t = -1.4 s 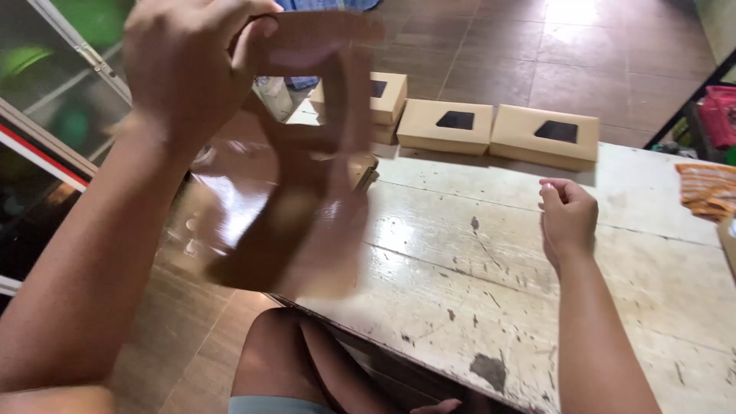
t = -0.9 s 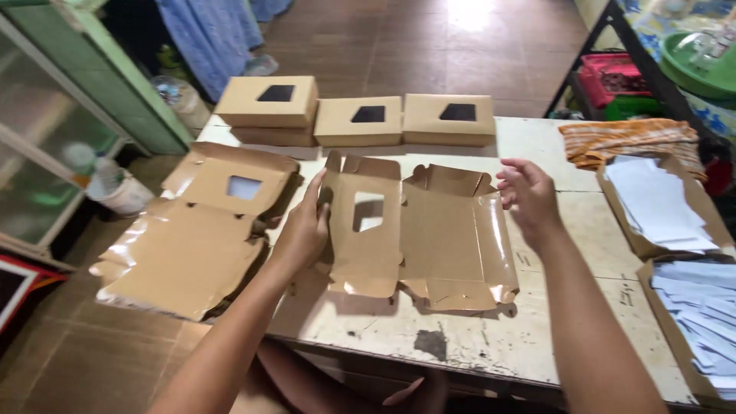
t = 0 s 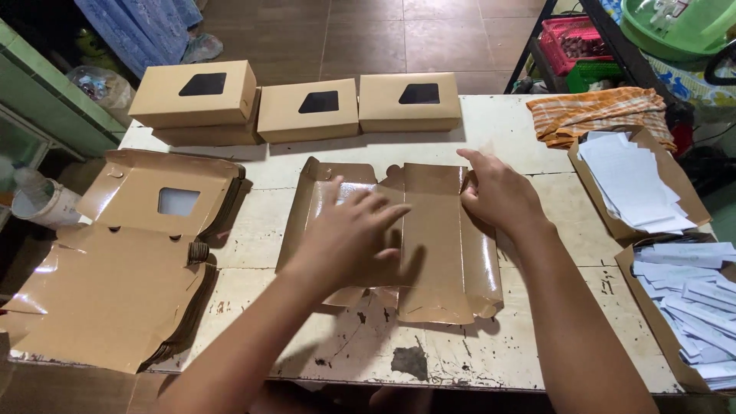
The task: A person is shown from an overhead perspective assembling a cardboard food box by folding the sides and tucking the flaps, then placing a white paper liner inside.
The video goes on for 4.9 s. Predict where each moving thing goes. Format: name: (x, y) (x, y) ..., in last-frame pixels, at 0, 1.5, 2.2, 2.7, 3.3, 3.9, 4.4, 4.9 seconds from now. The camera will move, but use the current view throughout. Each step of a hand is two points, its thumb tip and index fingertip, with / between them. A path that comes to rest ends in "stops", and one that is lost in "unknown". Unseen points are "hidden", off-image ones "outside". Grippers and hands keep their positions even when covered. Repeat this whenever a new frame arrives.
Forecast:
brown cardboard box blank with window: (397, 241) (399, 233) (415, 236) (412, 235) (411, 235) (408, 237) (409, 247) (405, 247)
left hand: (394, 257)/(410, 211) (431, 215)/(428, 193) (427, 234)/(425, 170) (429, 232)/(405, 179) (431, 230)/(408, 180) (429, 234)/(411, 180) (425, 247)/(419, 185) (425, 247)/(419, 171)
right hand: (473, 188)/(462, 153) (459, 212)/(465, 197) (501, 196)/(486, 168) (458, 186)/(469, 198) (440, 208)/(466, 220) (457, 198)/(447, 181) (469, 203)/(458, 183) (433, 212)/(438, 207)

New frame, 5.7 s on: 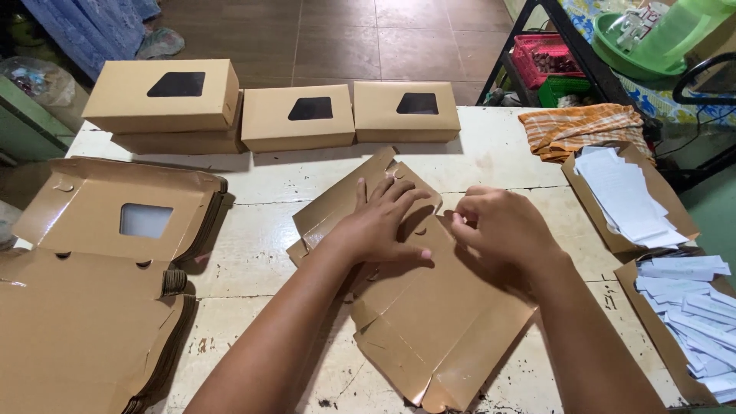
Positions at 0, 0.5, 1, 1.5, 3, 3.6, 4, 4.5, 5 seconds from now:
brown cardboard box blank with window: (412, 271) (409, 275) (415, 288) (417, 289) (418, 298) (416, 297) (423, 301) (424, 296) (423, 294)
left hand: (437, 262)/(430, 195) (399, 249)/(400, 191) (415, 258)/(432, 200) (416, 260)/(434, 203) (419, 252)/(425, 224) (423, 246)/(423, 226) (412, 219)/(417, 207) (385, 193)/(392, 151) (387, 202)/(395, 155)
right hand: (454, 223)/(464, 228) (468, 215)/(469, 224) (439, 222)/(443, 213) (436, 226)/(439, 203) (452, 192)/(443, 185) (437, 221)/(421, 190) (434, 212)/(431, 190) (434, 214)/(428, 195) (422, 222)/(419, 191)

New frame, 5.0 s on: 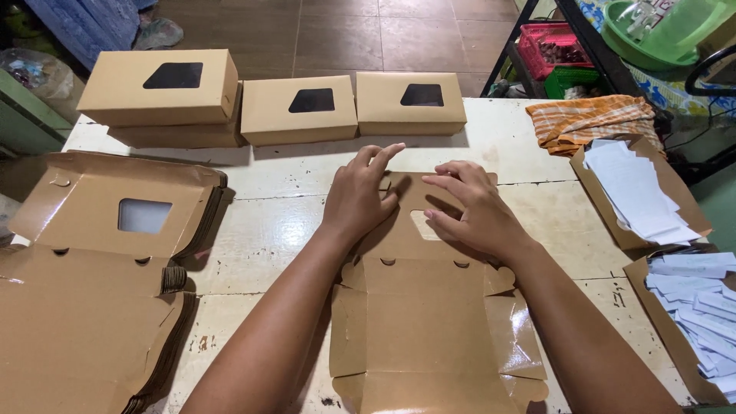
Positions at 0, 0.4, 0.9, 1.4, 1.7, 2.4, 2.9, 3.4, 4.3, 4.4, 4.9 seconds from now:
left hand: (391, 194)/(400, 146) (366, 171)/(370, 155) (375, 184)/(384, 165) (378, 184)/(387, 188) (375, 192)/(387, 195) (374, 190)/(389, 194) (373, 180)/(389, 163) (365, 180)/(375, 155) (395, 212)/(411, 185) stops
right hand: (427, 215)/(424, 183) (425, 224)/(421, 178) (425, 224)/(419, 179) (429, 210)/(425, 184) (427, 213)/(424, 199) (427, 211)/(423, 201) (455, 187)/(446, 179) (467, 182)/(462, 172) stops

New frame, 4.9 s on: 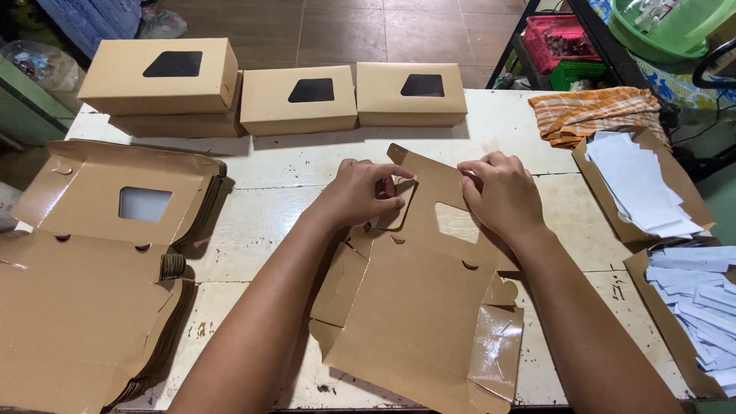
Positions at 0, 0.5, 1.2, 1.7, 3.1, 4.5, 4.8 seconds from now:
brown cardboard box blank with window: (424, 276) (424, 272) (437, 255) (439, 250) (440, 247) (450, 242) (451, 236)
left hand: (400, 204)/(411, 178) (373, 199)/(394, 153) (400, 219)/(415, 185) (403, 238)/(419, 207) (374, 190)/(368, 162) (375, 236)/(400, 197) (368, 200)/(375, 173)
right hand: (466, 178)/(463, 168) (435, 213)/(430, 178) (415, 241)/(421, 198) (418, 235)/(424, 192) (416, 253)/(429, 192) (410, 245)/(419, 215) (403, 251)/(409, 220)

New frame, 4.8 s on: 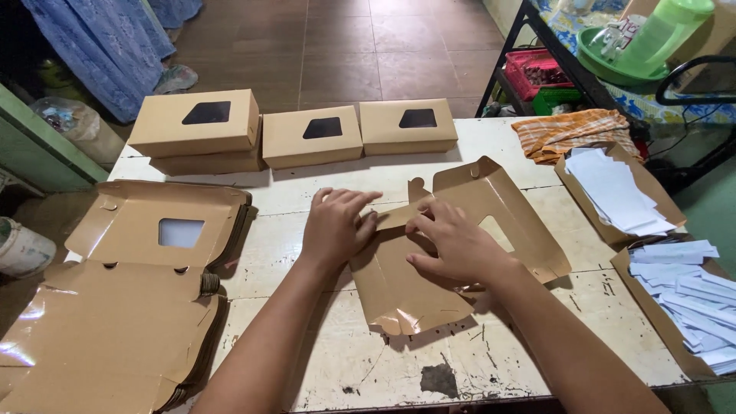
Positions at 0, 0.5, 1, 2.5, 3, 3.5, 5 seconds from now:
left hand: (375, 218)/(380, 194) (350, 211)/(355, 193) (346, 212)/(357, 208) (359, 207)/(358, 204) (337, 206)/(337, 171) (388, 244)/(391, 197) (346, 223)/(357, 157)
right hand: (409, 260)/(412, 233) (391, 263)/(399, 209) (396, 242)/(408, 202) (397, 263)/(414, 209) (397, 298)/(392, 226) (402, 291)/(397, 228) (398, 290)/(398, 238)

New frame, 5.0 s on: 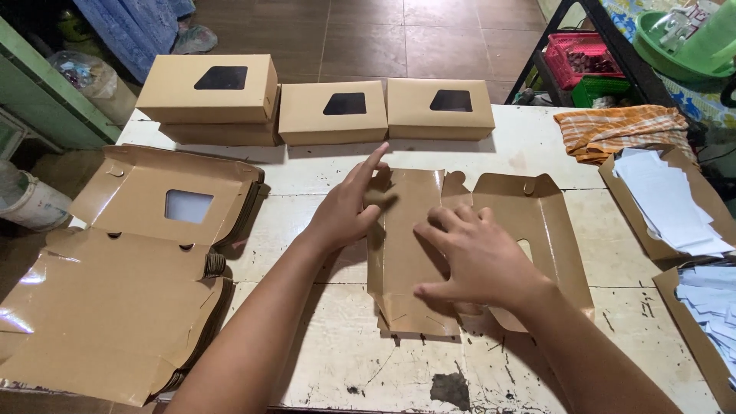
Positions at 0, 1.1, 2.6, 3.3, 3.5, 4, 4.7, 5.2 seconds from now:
brown cardboard box blank with window: (469, 251) (463, 248) (458, 240) (482, 237) (481, 235) (491, 226) (520, 229) (459, 270)
left hand: (365, 215)/(385, 142) (367, 214)/(387, 146) (360, 176)/(360, 146) (426, 256)/(446, 204) (426, 254)/(445, 206) (418, 231)/(440, 194) (431, 280)/(463, 222) (364, 182)/(380, 159)
right hand: (417, 293)/(420, 236) (422, 277)/(428, 270) (450, 272)/(444, 236) (477, 257)/(456, 215) (474, 262)/(454, 220) (472, 251)/(457, 221) (452, 281)/(436, 236) (433, 317)/(414, 246)

